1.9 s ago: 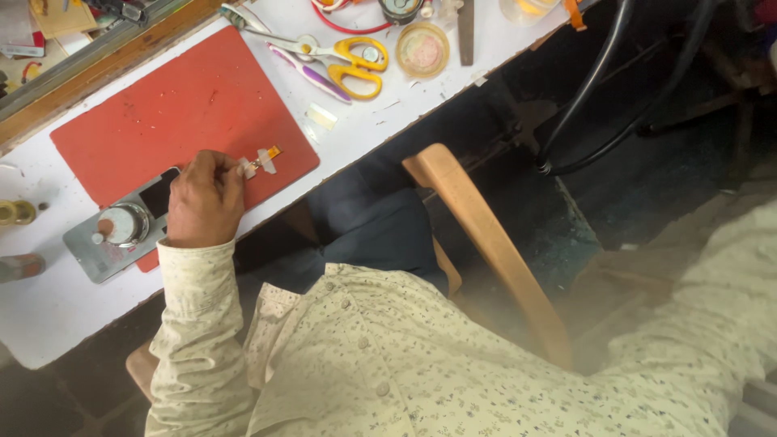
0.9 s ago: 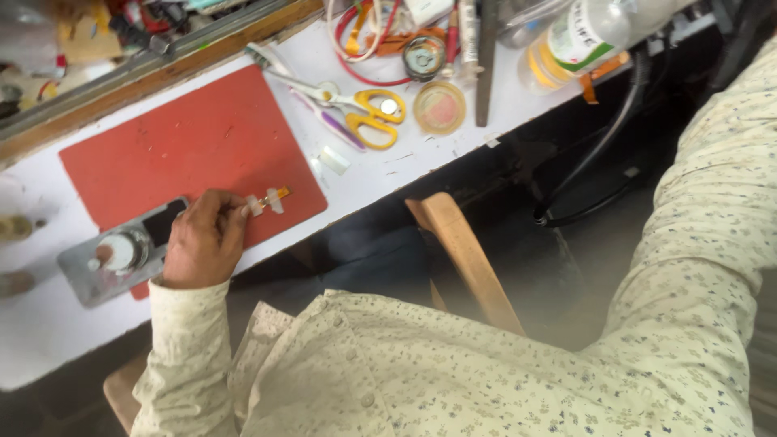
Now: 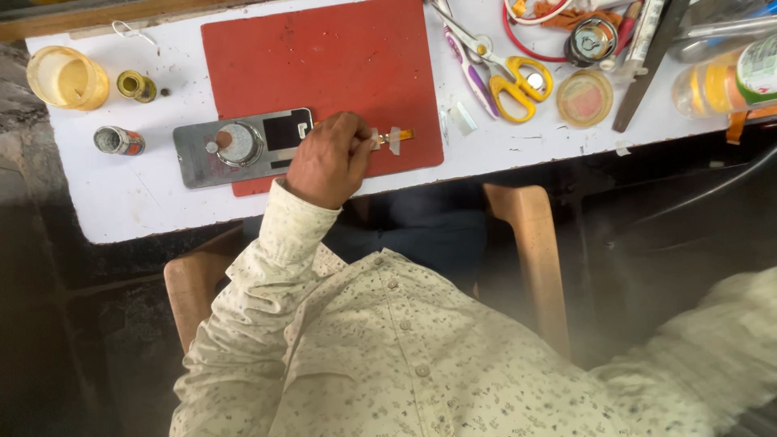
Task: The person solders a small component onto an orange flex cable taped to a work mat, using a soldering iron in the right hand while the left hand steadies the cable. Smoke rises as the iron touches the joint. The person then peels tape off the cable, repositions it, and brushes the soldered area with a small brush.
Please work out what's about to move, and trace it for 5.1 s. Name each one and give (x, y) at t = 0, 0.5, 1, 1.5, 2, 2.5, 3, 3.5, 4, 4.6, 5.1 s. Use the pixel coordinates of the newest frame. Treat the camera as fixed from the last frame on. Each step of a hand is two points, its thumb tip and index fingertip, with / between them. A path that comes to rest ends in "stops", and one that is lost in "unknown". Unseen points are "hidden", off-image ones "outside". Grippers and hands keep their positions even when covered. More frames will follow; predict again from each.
small thin metal tool: (444, 125) (452, 136) (472, 159) (429, 181) (398, 146) (391, 147) hidden hidden hidden (488, 93) (478, 99)
left hand: (369, 140)/(361, 136) (386, 140)/(376, 136) (389, 133)/(382, 136) (392, 132)/(383, 134) (394, 141)/(387, 140) (399, 144)/(391, 141) (400, 143)/(391, 141) (394, 159)/(392, 152) (312, 125)/(311, 121) (208, 94)/(213, 74) (406, 182)/(404, 135)

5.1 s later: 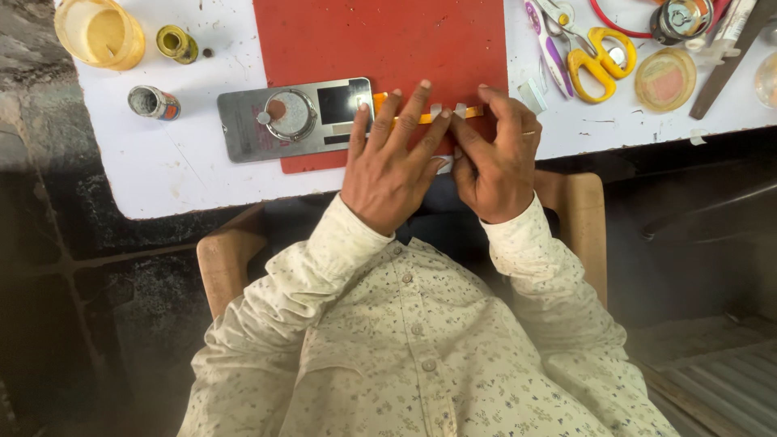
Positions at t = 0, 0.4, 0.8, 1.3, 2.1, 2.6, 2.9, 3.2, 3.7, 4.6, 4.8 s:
strip of translucent tape: (436, 110) (436, 110) (436, 110) (436, 110) (436, 110) (436, 110) (436, 110) (437, 118) (440, 120) (497, 92) (502, 85)
right hand: (465, 148)/(455, 114) (476, 157)/(463, 131) (477, 159)/(467, 131) (502, 135)/(502, 128) (588, 127)/(600, 119) (480, 100)/(475, 86) (461, 102)/(456, 83) (445, 97)/(452, 92) (455, 108)/(459, 103) (513, 77)/(514, 73) (503, 92)/(523, 81)

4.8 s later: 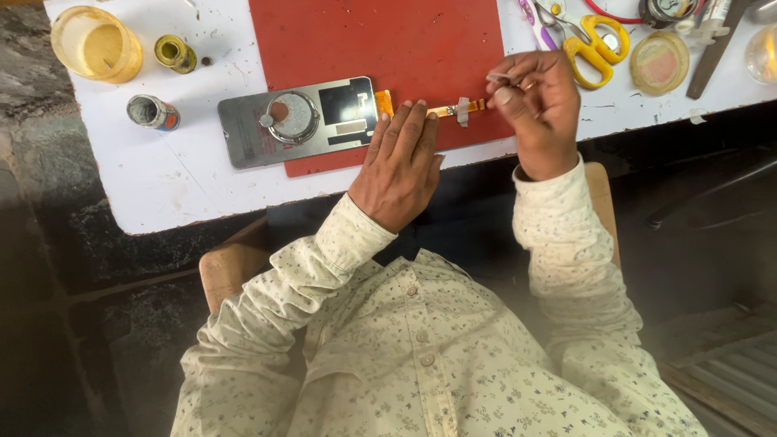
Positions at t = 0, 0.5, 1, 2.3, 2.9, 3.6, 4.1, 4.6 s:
orange flex cable: (441, 112) (378, 93) (376, 101) (456, 107) (455, 110) (431, 118) (436, 121) (440, 119)
strip of translucent tape: (500, 78) (461, 91) (452, 89) outside (497, 8) (496, 76) (504, 78) (481, 81)
strip of translucent tape: (463, 112) (459, 116) (457, 115) (473, 35) (471, 43) stops
left hand: (438, 158)/(430, 115) (432, 121)/(445, 99) (428, 128)/(440, 102) (432, 127)/(444, 98) (432, 133)/(443, 103) (411, 156)/(418, 118) (416, 158)/(423, 121) (415, 132)/(428, 104)
right hand: (497, 91)/(515, 80) (463, 97)/(477, 80) (461, 94)/(468, 80) (467, 16)/(471, 4) (472, 48)/(511, 8) (464, 109)/(505, 86) (479, 106)/(515, 90) (472, 121)/(499, 90)

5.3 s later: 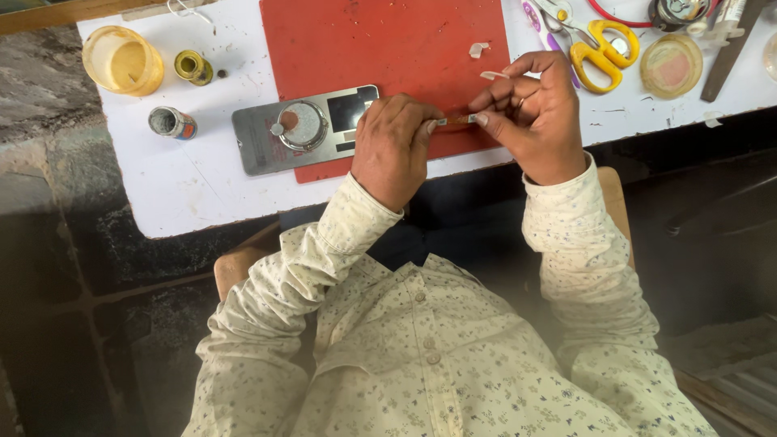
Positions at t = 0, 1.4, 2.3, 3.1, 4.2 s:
orange flex cable: (454, 120) (453, 115) (450, 101) (418, 64) (451, 108)
strip of translucent tape: (493, 75) (504, 60) (499, 39) hidden (517, 42)
left hand: (432, 123)/(435, 117) (432, 119)/(435, 97) (429, 113)/(432, 105) (413, 89)/(416, 81) (438, 114)/(431, 91)
right hand: (480, 115)/(512, 75) (489, 95)/(521, 61) (478, 78)/(518, 40) (420, 23)/(429, 10) (500, 100)/(535, 53)

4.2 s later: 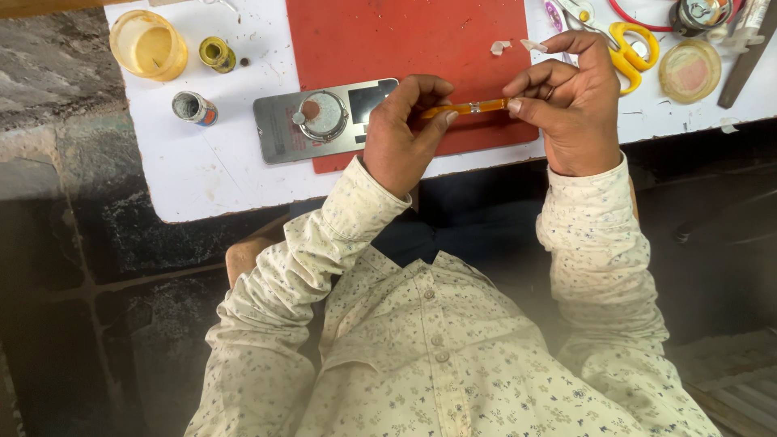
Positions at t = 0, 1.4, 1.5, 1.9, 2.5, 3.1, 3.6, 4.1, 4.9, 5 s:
strip of translucent tape: (533, 45) (529, 51) (529, 52) (530, 69) (507, 6) outside (509, 2) (511, 1) outside outside
left hand: (451, 114)/(445, 90) (454, 144)/(453, 120) (454, 144)/(454, 117) (450, 153)/(455, 121) (455, 155)/(457, 120) stops
right hand: (513, 102)/(550, 56) (509, 114)/(543, 67) (510, 118)/(544, 71) (522, 101)/(546, 83) (527, 7)/(510, 9) (498, 5)/(500, 6) outside (498, 4)/(506, 0) outside outside

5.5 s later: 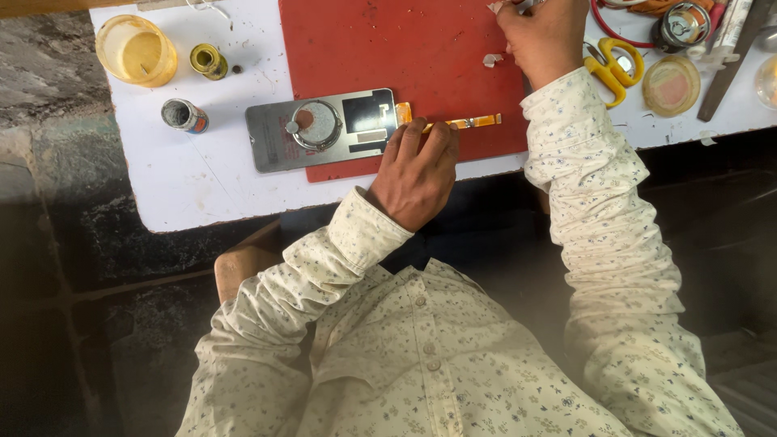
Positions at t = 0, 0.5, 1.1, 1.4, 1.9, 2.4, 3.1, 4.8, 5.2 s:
orange flex cable: (459, 123) (460, 122) (458, 124) (452, 124) (448, 125) (446, 127) (441, 128) (436, 124) (434, 125)
left hand: (448, 160)/(450, 124) (447, 160)/(449, 123) (445, 157)/(448, 122) (435, 160)/(441, 126) (433, 159)/(440, 127) (429, 158)/(435, 128) (424, 160)/(433, 129) (423, 154)/(430, 126) (421, 154)/(428, 126)
right hand: outside (482, 2)/(496, 7) (557, 47)/(568, 29) (555, 423)/(544, 397) (476, 331)/(474, 325) outside (719, 117)/(730, 111) unknown

